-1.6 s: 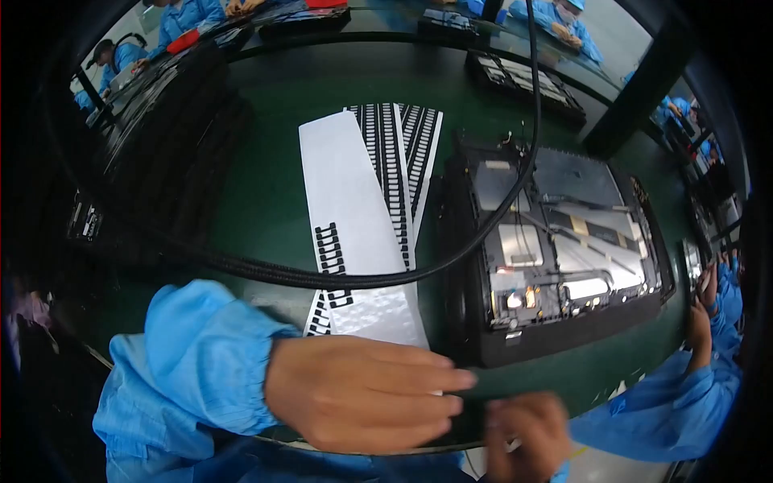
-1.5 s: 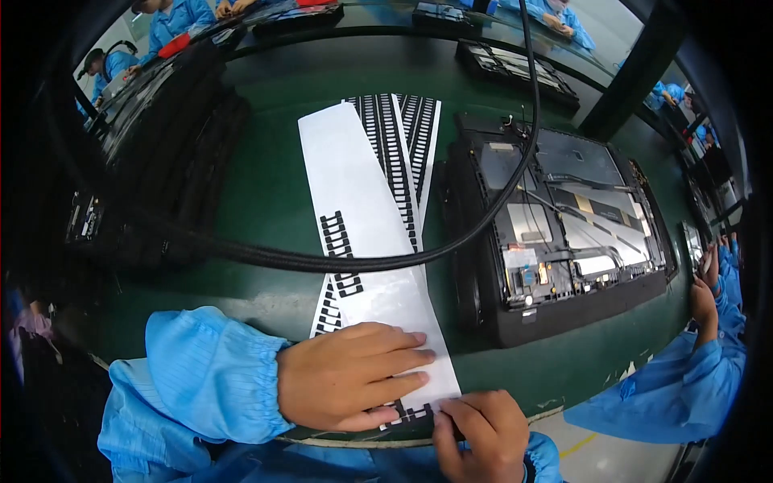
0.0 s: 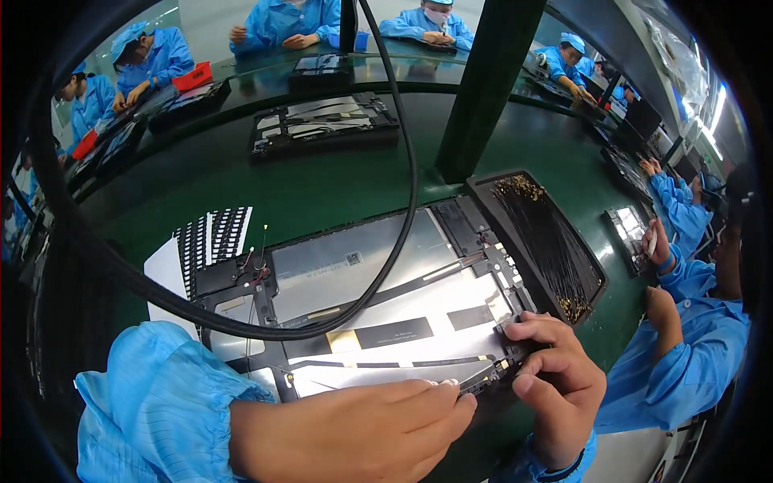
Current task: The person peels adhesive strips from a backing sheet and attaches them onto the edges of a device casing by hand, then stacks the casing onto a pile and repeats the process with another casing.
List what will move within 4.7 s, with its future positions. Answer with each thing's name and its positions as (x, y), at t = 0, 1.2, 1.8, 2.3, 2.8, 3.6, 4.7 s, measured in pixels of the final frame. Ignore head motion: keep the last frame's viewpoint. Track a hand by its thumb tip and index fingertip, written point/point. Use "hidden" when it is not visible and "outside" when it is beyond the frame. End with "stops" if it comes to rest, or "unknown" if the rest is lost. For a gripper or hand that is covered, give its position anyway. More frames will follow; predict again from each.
black device casing on foam tray: (368, 308) (366, 304) (367, 304) (366, 304) (375, 302) (370, 309) (95, 226)
left hand: (429, 465)/(455, 435) (456, 431)/(460, 415) (431, 472)/(433, 456) (443, 464)/(451, 443) (444, 457)/(463, 427) (420, 439)/(432, 419) (43, 266)/(53, 256)
right hand: (523, 388)/(524, 380) (556, 413)/(557, 399) (522, 383)/(525, 377) (519, 382)/(523, 376) (528, 385)/(538, 369) (507, 375)/(513, 365) (288, 88)/(310, 90)

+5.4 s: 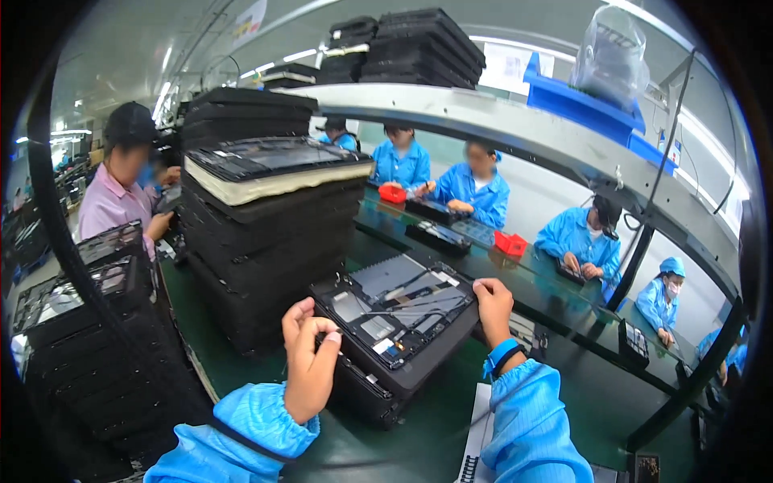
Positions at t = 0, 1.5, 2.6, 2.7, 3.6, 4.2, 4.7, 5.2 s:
black device casing on foam tray: (525, 334) (525, 334) (527, 358) (525, 358) (594, 340) (561, 362) (588, 383) (614, 481)
left hand: (331, 333)/(332, 329) (307, 319)/(311, 318) (497, 351)/(487, 345) (494, 353)/(483, 346) (558, 329)/(539, 320) (448, 339)/(454, 336) outside outside
right hand: (476, 284)/(479, 283) (503, 308)/(510, 302) (564, 376)/(570, 386) (559, 377)/(565, 390) (646, 352)/(639, 364) (639, 406)/(637, 405) (666, 421)/(668, 415) unknown

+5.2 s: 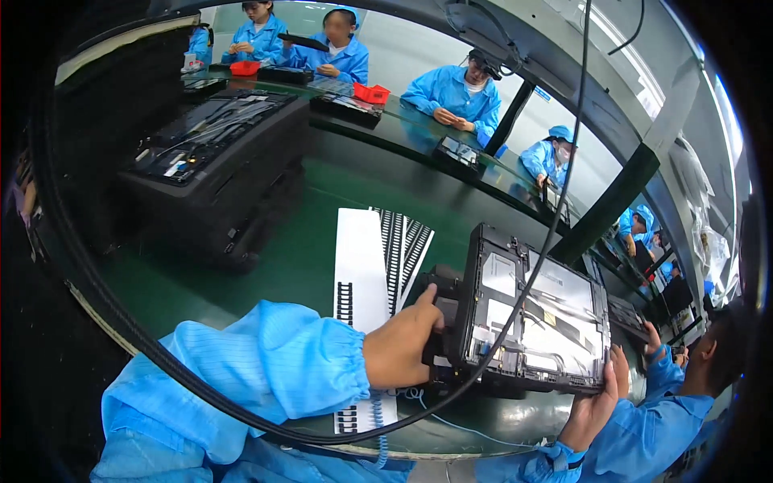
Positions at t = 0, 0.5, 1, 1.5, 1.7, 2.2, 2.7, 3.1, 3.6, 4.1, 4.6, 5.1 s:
black device casing on foam tray: (534, 314) (506, 325) (505, 323) (498, 311) (498, 311) (498, 311) (499, 304) (494, 307) (494, 311) (493, 311) (502, 315) (502, 315)
small black adhesive strip: hidden hidden hidden (429, 381) (440, 391) (530, 371) hidden hidden hidden hidden hidden hidden
left hand: (436, 381)/(437, 329) (427, 364)/(433, 292) (398, 361)/(401, 330) (420, 390)/(428, 377) (426, 396)/(431, 386) (453, 363)/(485, 308) (449, 373)/(475, 363) (452, 377)/(475, 366) (474, 380)/(486, 367) (477, 374)/(482, 362) (471, 382)/(484, 370) (327, 400)/(353, 380)
right hand: (612, 364)/(613, 346) (584, 359)/(581, 351) (584, 360)/(582, 355) (524, 382)/(527, 377) (475, 385)/(481, 378) (531, 383)/(536, 377) (519, 373)/(519, 373) (509, 374)/(512, 373) (515, 383)/(524, 379) (506, 373)/(515, 363) (508, 386)/(510, 365) (367, 422)/(371, 415)

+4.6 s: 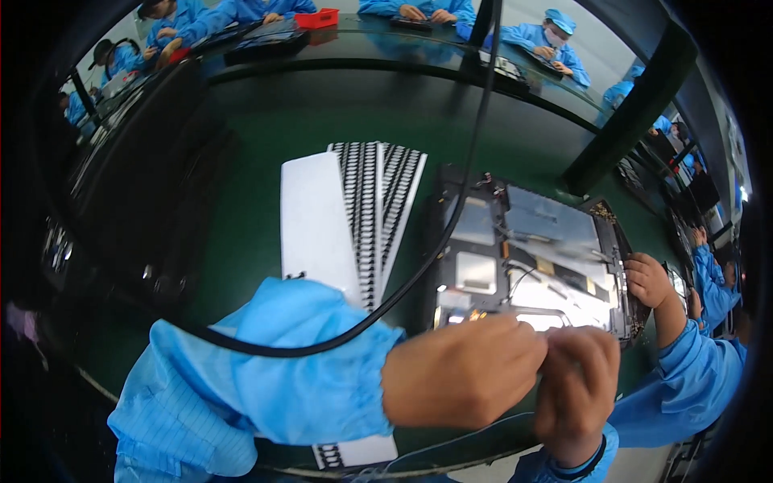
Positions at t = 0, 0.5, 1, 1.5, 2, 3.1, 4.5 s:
mostly empty white backing sheet: (321, 266) (337, 298) (332, 295) (330, 296) (311, 243) stops
left hand: (504, 378)/(521, 360) (331, 419)/(353, 394) (332, 411)/(352, 387) (324, 409)/(357, 387) (537, 397)/(567, 371) (562, 401)/(575, 372) (560, 389)/(587, 357)
right hand: (554, 374)/(556, 350) (376, 448)/(377, 444) (345, 425)/(349, 423) (361, 473)/(379, 471) (626, 357)/(627, 354) (609, 361)/(614, 353) (597, 371)/(609, 350)

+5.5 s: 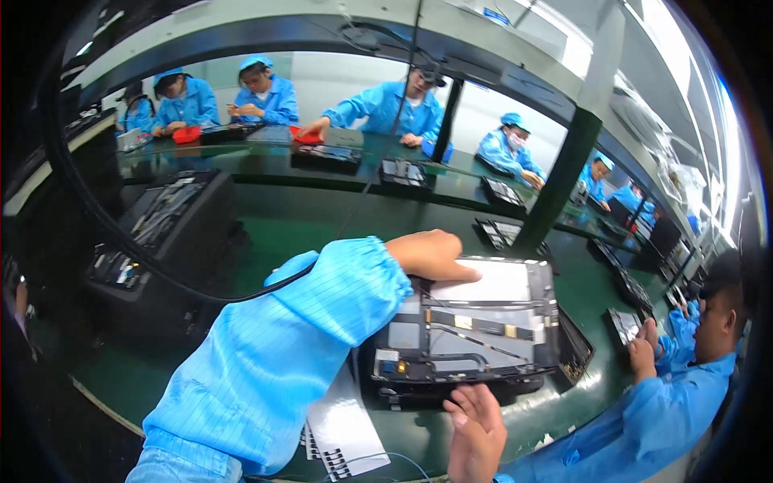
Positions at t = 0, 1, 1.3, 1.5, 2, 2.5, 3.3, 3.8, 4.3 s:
black device casing on foam tray: (465, 320) (192, 217) (154, 210) (154, 225) (149, 221) (168, 214) (136, 213) (141, 234) (147, 236)
left hand: (476, 281)/(444, 265) (155, 178)/(168, 184) (124, 198)/(131, 201) (118, 220)/(127, 216) (80, 257)/(92, 244) (103, 243)/(113, 228) (61, 277)/(83, 258) (61, 289)/(85, 268) (75, 287)/(97, 262)
right hand: (457, 414)/(474, 383) (243, 220)/(264, 209) (172, 208)/(195, 197) (164, 237)/(193, 221) (165, 243)/(205, 220) (213, 208)/(228, 210) (133, 253)/(187, 207) (185, 245)/(223, 230) (199, 216)/(231, 229)

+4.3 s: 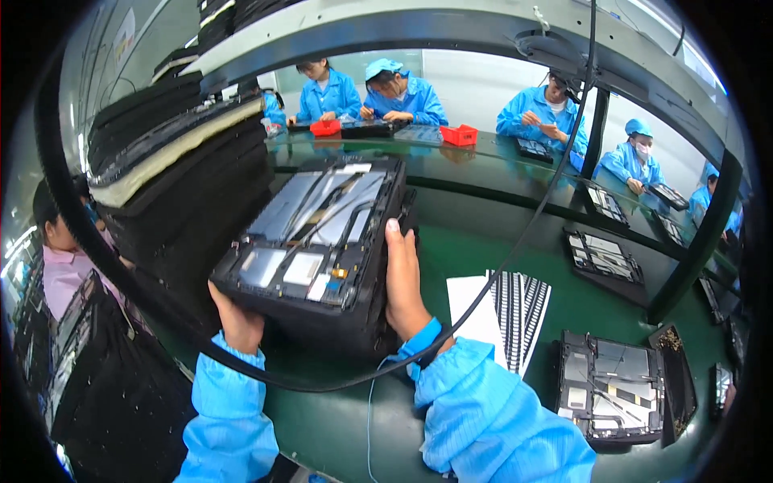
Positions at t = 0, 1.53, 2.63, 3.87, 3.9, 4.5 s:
black device casing on foam tray: (316, 232) (318, 215) stops
mostly empty white backing sheet: (478, 326) (510, 414) (485, 423) (487, 357) (485, 355) (469, 391)
sheets of black adhesive strips: (519, 316) (519, 326) (494, 288) (467, 336) (462, 334) (511, 356)
left hand: (207, 273)/(238, 249) (481, 426)/(504, 389) (451, 395)/(449, 353) (429, 456)/(436, 423) (427, 461)/(435, 428) (492, 364)/(497, 350)
right hand: (388, 218)/(410, 232) (495, 432)/(505, 435) outside (521, 343)/(515, 348) (517, 339)/(512, 345) (609, 480)/(611, 466)

